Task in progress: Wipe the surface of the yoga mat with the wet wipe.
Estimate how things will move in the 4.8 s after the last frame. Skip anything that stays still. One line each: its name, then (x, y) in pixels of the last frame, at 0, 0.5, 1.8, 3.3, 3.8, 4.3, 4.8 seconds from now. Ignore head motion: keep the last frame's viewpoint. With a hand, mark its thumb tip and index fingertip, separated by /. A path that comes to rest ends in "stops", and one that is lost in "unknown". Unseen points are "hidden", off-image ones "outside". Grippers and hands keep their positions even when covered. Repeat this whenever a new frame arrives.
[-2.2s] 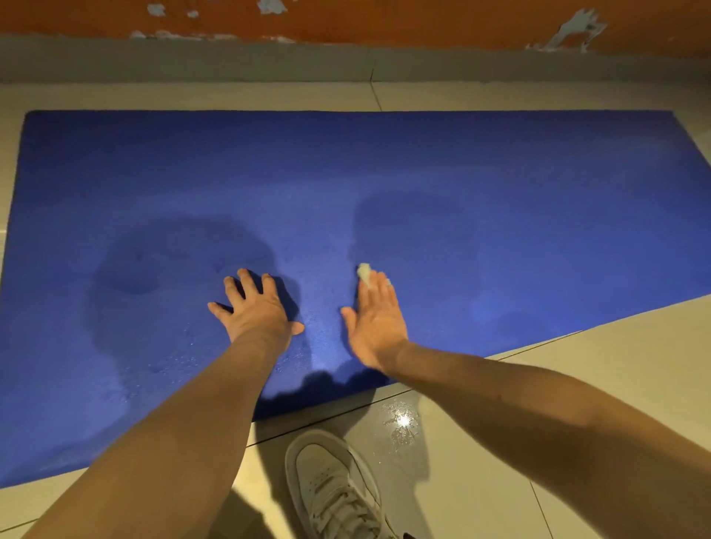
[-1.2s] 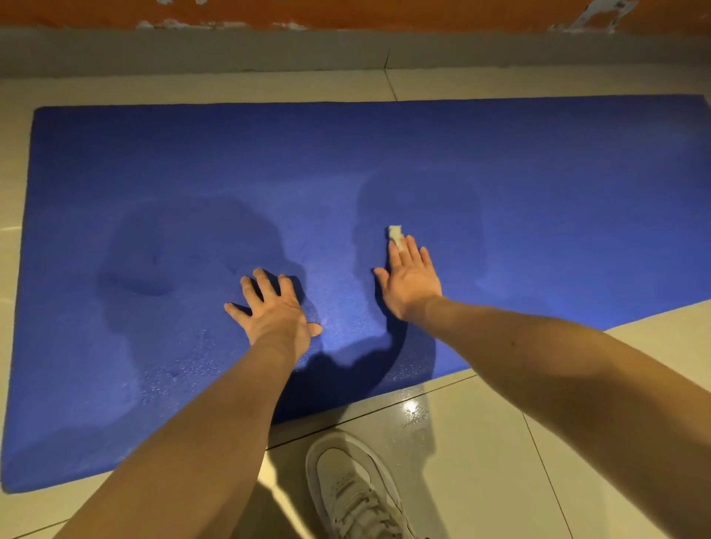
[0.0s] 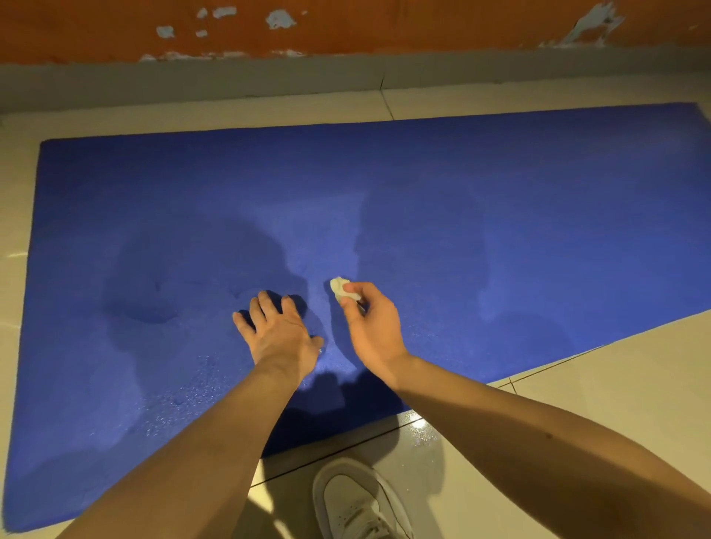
white wet wipe: (342, 290) (350, 314) (363, 270) (333, 234) (316, 233) (312, 212) (335, 181)
left hand: (319, 331)/(286, 296) (341, 311)/(338, 295) (297, 296)/(259, 241) (296, 286)/(257, 240) (283, 237)/(248, 193) (285, 241)/(255, 194) (286, 241)/(256, 194)
right hand: (344, 300)/(340, 290) (358, 320)/(356, 304) (341, 300)/(360, 268) (331, 268)/(334, 235) (311, 270)/(315, 236) (305, 246)/(315, 213) (313, 208)/(335, 182)

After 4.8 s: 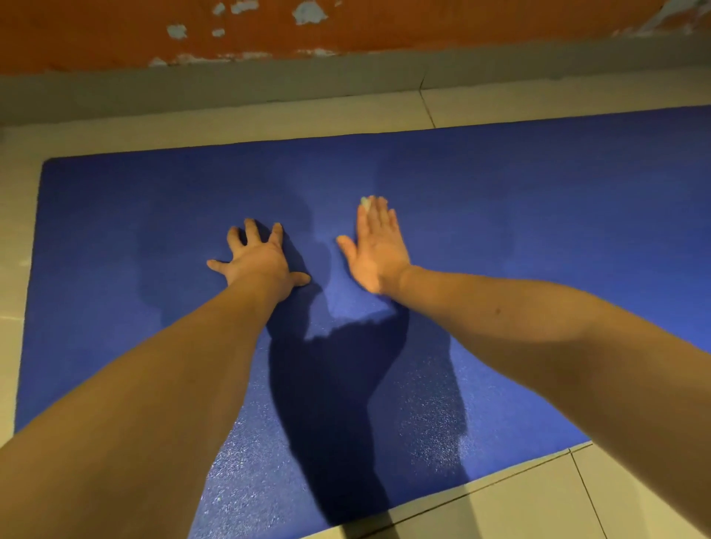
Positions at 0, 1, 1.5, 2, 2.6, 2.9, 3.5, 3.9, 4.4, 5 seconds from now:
white wet wipe: (368, 206) (339, 191) (317, 177) (351, 143) (346, 136) (325, 143) (330, 158) (311, 181) (308, 195) (301, 215)
left hand: (310, 277)/(277, 222) (310, 277)/(277, 220) (309, 275)/(276, 219) (309, 274)/(276, 219) (308, 274)/(276, 218) (308, 274)/(275, 219) (309, 275)/(274, 221) (306, 275)/(273, 222) (288, 286)/(248, 234) (287, 284)/(247, 233)
right hand: (342, 239)/(367, 205) (333, 224)/(338, 190) (311, 214)/(321, 179) (328, 171)/(352, 145) (323, 162)/(348, 138) (316, 175)/(328, 141) (320, 188)/(331, 154) (302, 217)/(312, 183) (298, 235)/(314, 201) (291, 259)/(308, 222)

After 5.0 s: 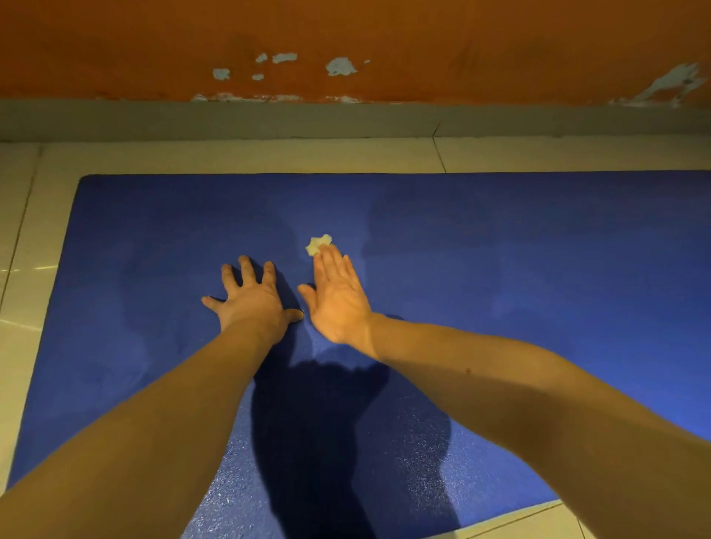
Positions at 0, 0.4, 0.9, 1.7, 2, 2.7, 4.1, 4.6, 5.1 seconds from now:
white wet wipe: (319, 244) (367, 221) (366, 231) (388, 229) (342, 274) (375, 269) (391, 326) (399, 345) (331, 425)
left hand: (300, 310)/(267, 258) (301, 310)/(266, 258) (302, 309)/(267, 259) (301, 309)/(266, 259) (300, 309)/(266, 260) (285, 353)/(261, 301) (279, 440)/(251, 381) (278, 469)/(251, 406) (277, 490)/(248, 430)
right hand: (306, 285)/(325, 251) (348, 253)/(370, 227) (353, 262)/(373, 234) (362, 257)/(387, 230) (327, 318)/(342, 276) (351, 307)/(374, 269) (363, 367)/(390, 325) (377, 389)/(401, 350) (325, 488)/(335, 423)

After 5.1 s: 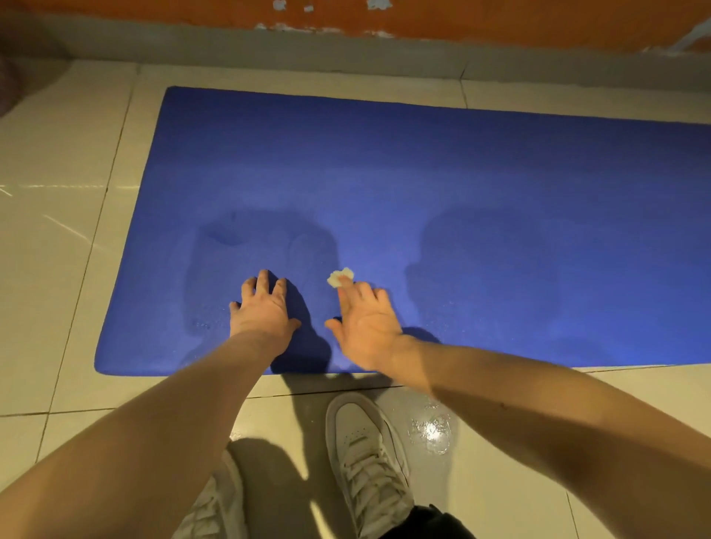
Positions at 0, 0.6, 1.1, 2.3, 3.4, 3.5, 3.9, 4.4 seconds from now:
white wet wipe: (341, 278) (339, 302) (333, 319) (376, 336) (369, 296) (355, 302) (317, 307) (288, 302)
left hand: (296, 317)/(278, 274) (290, 331)/(270, 288) (287, 347)/(266, 299) (286, 345)/(266, 297) (256, 334)/(231, 288) (258, 335)/(233, 285) (261, 338)/(235, 276) (260, 337)/(234, 274)
right hand: (332, 320)/(345, 279) (329, 351)/(341, 309) (332, 361)/(338, 326) (384, 384)/(375, 347) (381, 336)/(370, 308) (360, 346)/(356, 317) (349, 355)/(324, 321) (305, 343)/(291, 311)

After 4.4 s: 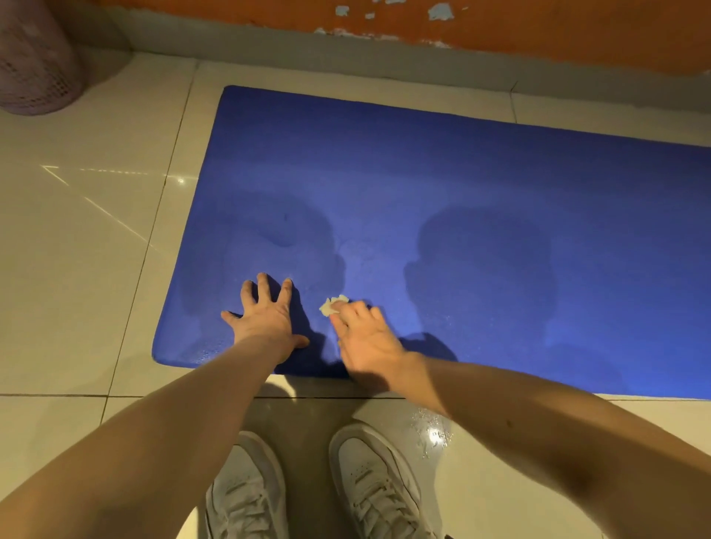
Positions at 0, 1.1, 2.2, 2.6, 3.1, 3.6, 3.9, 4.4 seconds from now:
white wet wipe: (334, 306) (343, 260) (354, 346) (342, 340) (317, 317) (308, 321) (336, 352) (301, 369)
left hand: (307, 338)/(285, 275) (308, 338)/(286, 274) (323, 356)/(333, 326) (307, 343)/(324, 315) (261, 306)/(270, 298) (301, 312)/(296, 293) (317, 352)/(322, 324) (281, 347)/(281, 352)
right hand: (349, 348)/(335, 315) (333, 288)/(341, 261) (370, 339)/(372, 346) (346, 333)/(352, 328) (336, 302)/(322, 299) (320, 336)/(327, 327) (344, 371)/(350, 367) (323, 378)/(335, 302)

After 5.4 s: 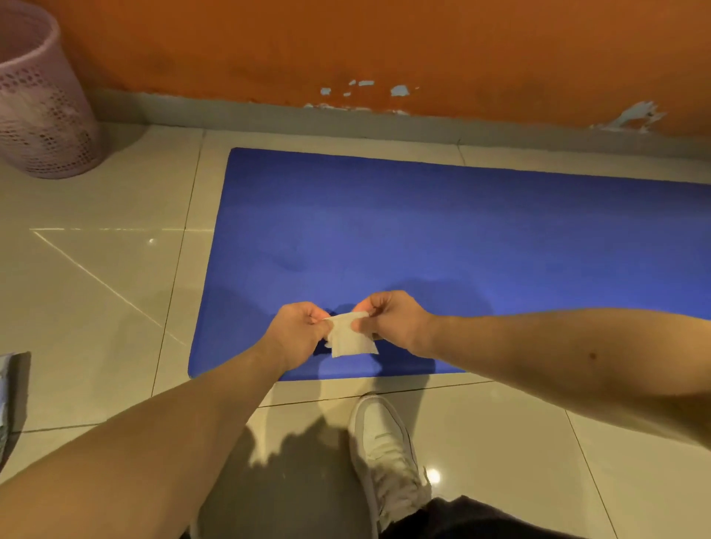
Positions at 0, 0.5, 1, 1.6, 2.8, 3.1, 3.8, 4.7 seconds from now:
white wet wipe: (351, 335) (388, 277) (380, 272) (394, 246) (390, 214) (336, 224) (356, 193) (325, 176)
left hand: (325, 325)/(326, 330) (320, 308)/(307, 283) (323, 311)/(305, 255) (324, 309)/(306, 254) (313, 267)/(293, 225) (312, 257)/(291, 226) (309, 248)/(285, 204) (309, 249)/(285, 203)
right hand: (353, 327)/(356, 322) (398, 282)/(397, 287) (356, 301)/(372, 278) (373, 271)/(390, 249) (371, 236)/(388, 216) (338, 254)/(338, 230) (353, 219)/(356, 196) (316, 199)/(325, 180)

